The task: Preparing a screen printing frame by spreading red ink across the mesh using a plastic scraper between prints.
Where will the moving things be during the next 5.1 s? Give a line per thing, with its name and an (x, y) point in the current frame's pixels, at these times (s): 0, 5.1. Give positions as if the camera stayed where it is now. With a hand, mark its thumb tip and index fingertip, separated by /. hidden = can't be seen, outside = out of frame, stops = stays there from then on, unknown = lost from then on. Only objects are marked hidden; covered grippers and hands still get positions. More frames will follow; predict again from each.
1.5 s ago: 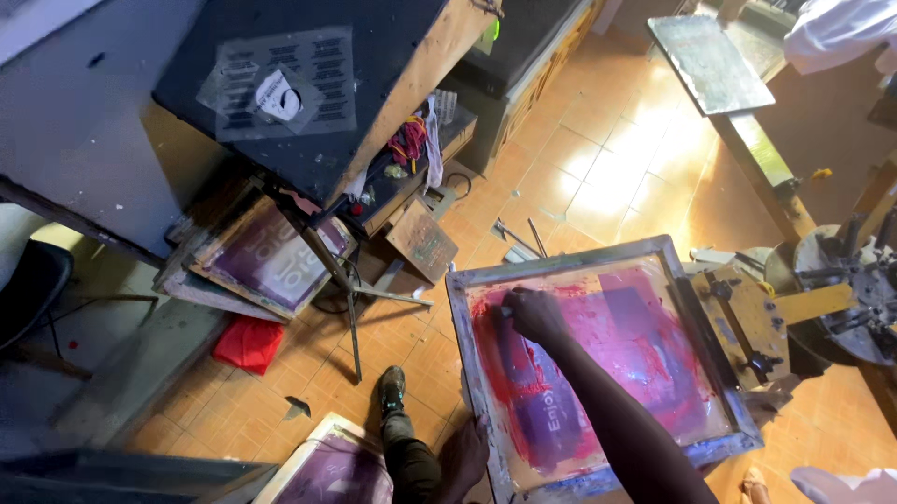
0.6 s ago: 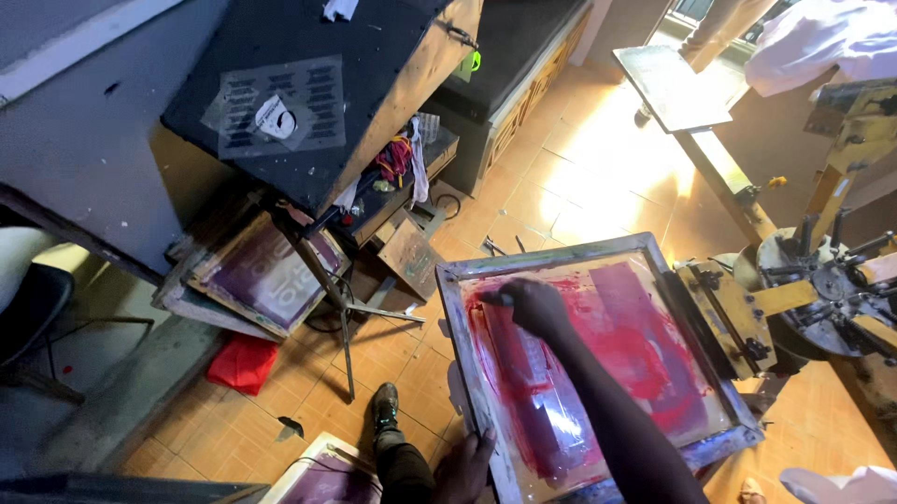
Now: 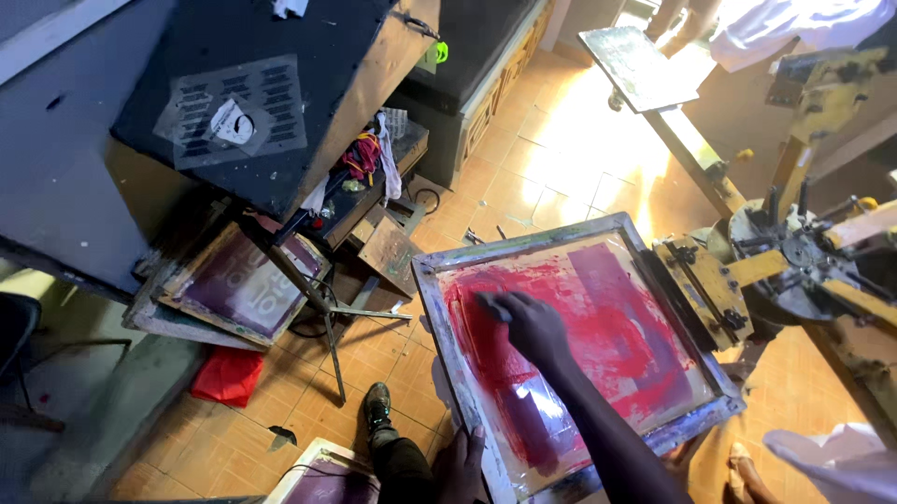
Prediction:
red-inked screen printing frame: (572, 357) (554, 343)
plastic ink scraper: (491, 305) (655, 319)
left hand: (480, 430)/(482, 430) (445, 407)/(448, 396)
right hand: (516, 320)/(495, 298) (459, 446)/(455, 435)

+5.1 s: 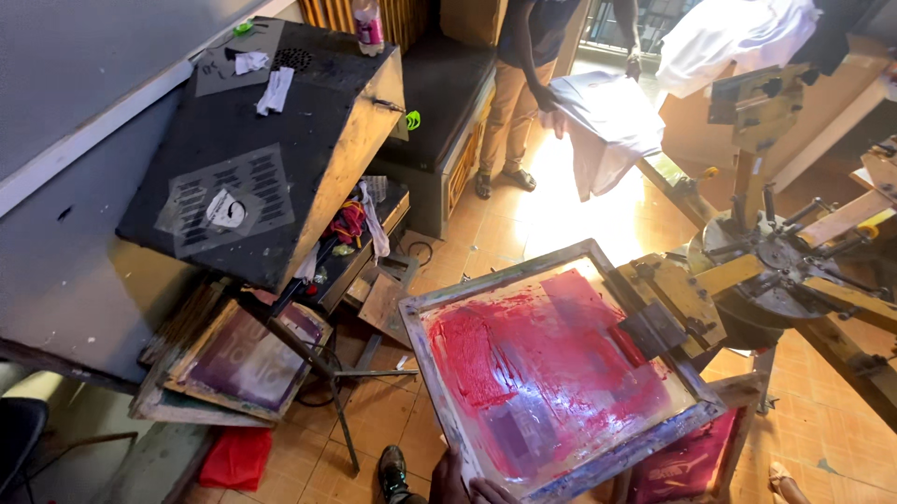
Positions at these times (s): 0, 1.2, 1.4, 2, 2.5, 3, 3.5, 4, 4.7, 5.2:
plastic ink scraper: (648, 333) (547, 354) (491, 340) (471, 403) (464, 345) (457, 341) (479, 408) (469, 368) (452, 350) (467, 341)
left hand: (455, 451)/(458, 440) (471, 442)/(474, 458) (473, 447)/(476, 464) (469, 452)/(472, 460) (469, 450)/(468, 466) (469, 449)/(466, 467) (469, 452)/(465, 471) (466, 453)/(463, 468) (470, 453)/(461, 470) (462, 444)/(461, 459)
right hand: (475, 492)/(470, 481) (548, 339)/(558, 333) (491, 325)/(499, 326) (485, 389)/(474, 410) (477, 337)/(468, 343) (474, 340)/(463, 340) (502, 407)/(482, 410) (477, 364)/(480, 362) (467, 349)/(459, 350) (491, 335)/(473, 339)

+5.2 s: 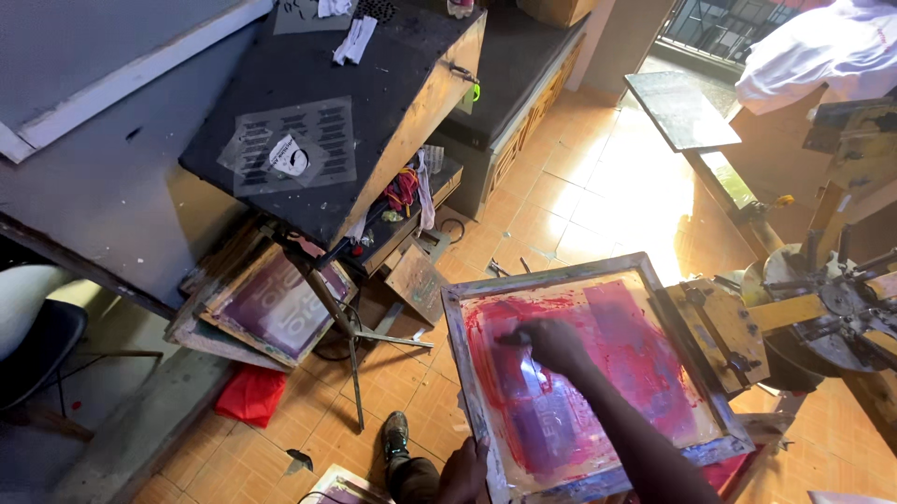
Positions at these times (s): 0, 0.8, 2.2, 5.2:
red-inked screen printing frame: (589, 378) (602, 377) (603, 378) (699, 365)
plastic ink scraper: (512, 339) (552, 400) (723, 360) (723, 360)
left hand: (485, 437)/(480, 450) (504, 443)/(498, 449) (493, 440)/(498, 440) (492, 417)/(485, 410)
right hand: (535, 337)/(515, 337) (554, 399)/(543, 390) (522, 498)/(517, 475) outside

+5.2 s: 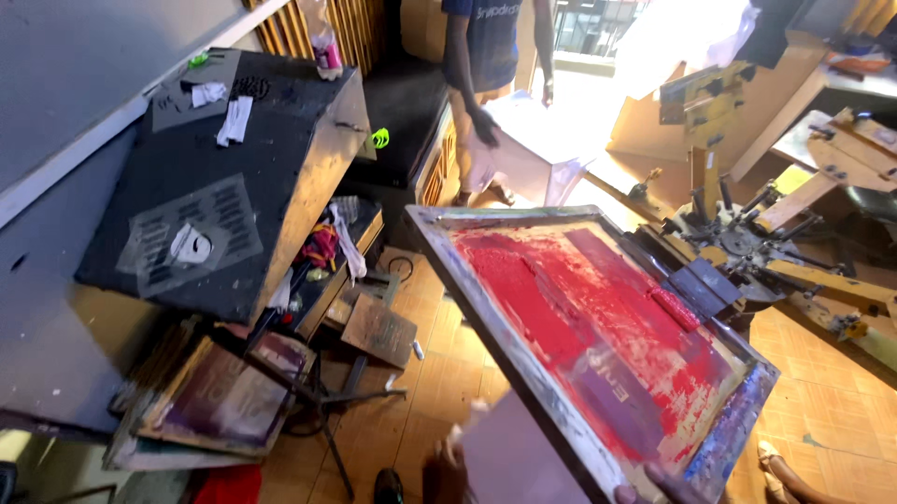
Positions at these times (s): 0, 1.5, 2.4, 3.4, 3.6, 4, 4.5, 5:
red-inked screen printing frame: (596, 336) (530, 387) (543, 383) stops
plastic ink scraper: (694, 293) (603, 349) (420, 357) (468, 405) (481, 405) (440, 380) (446, 358) (476, 404)
left hand: (460, 442)/(453, 437) (441, 445)/(447, 457) (448, 454)/(450, 470) stops
right hand: outside/(638, 472) (608, 319)/(635, 324) (422, 359)/(428, 353) (486, 395)/(466, 392) (503, 396)/(483, 398) (454, 373)/(441, 378) (457, 354)/(455, 356) (496, 395)/(482, 399)

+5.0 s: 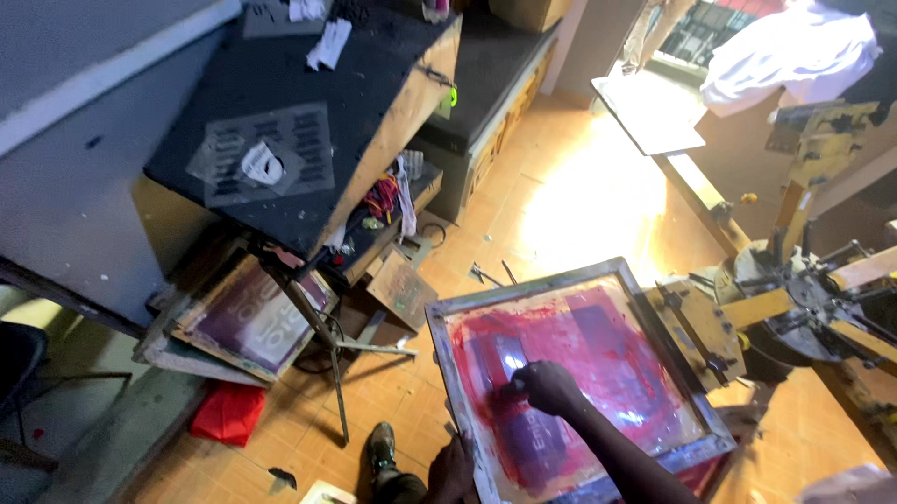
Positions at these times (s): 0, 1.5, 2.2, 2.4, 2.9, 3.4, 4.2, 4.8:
red-inked screen printing frame: (575, 385) (573, 385) (595, 380) (592, 382) (595, 386) (582, 397) (684, 369) (686, 361)
plastic ink scraper: (510, 391) (507, 411) (508, 341) (544, 438) (521, 364) (681, 374) (795, 340) (795, 340)
left hand: (472, 433)/(464, 441) (468, 433)/(468, 449) (494, 452)/(489, 473) (496, 456)/(492, 469) (500, 462)/(496, 472) (495, 465)/(493, 474) (509, 457)/(514, 480) (493, 472)/outside
right hand: (533, 388)/(518, 387) (510, 405)/(508, 406) (508, 336)/(496, 333) (534, 430)/(523, 416) (512, 368)/(501, 356) (683, 370)/(686, 362) outside outside

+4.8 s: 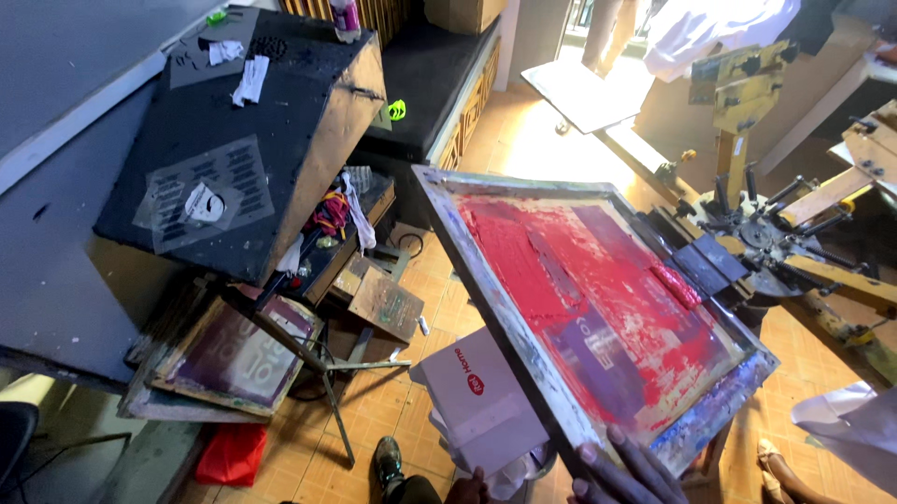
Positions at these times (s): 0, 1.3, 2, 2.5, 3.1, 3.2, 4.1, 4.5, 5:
red-inked screen printing frame: (596, 308) (602, 320) (604, 322) (593, 319) (542, 367) stops
plastic ink scraper: (699, 270) (699, 270) (699, 270) (699, 270) (699, 270) (699, 270) (567, 357) (455, 337) (431, 384)
white T-shirt: (479, 403) (577, 115) (577, 115) (577, 115) (577, 115) (577, 115) (577, 115) (577, 115) hidden
white T-shirt: (855, 431) (855, 431) (855, 431) (486, 419) hidden hidden hidden hidden hidden
left hand: (482, 459)/(490, 492) (439, 416)/(448, 421) unknown
right hand: (579, 486)/(577, 474) (579, 494)/(573, 473) (592, 489)/(596, 468) outside/(572, 495) (451, 486)/(443, 486) (442, 494)/(437, 502) (575, 338)/(584, 338) (472, 327)/(469, 316) (457, 386)/(460, 393)

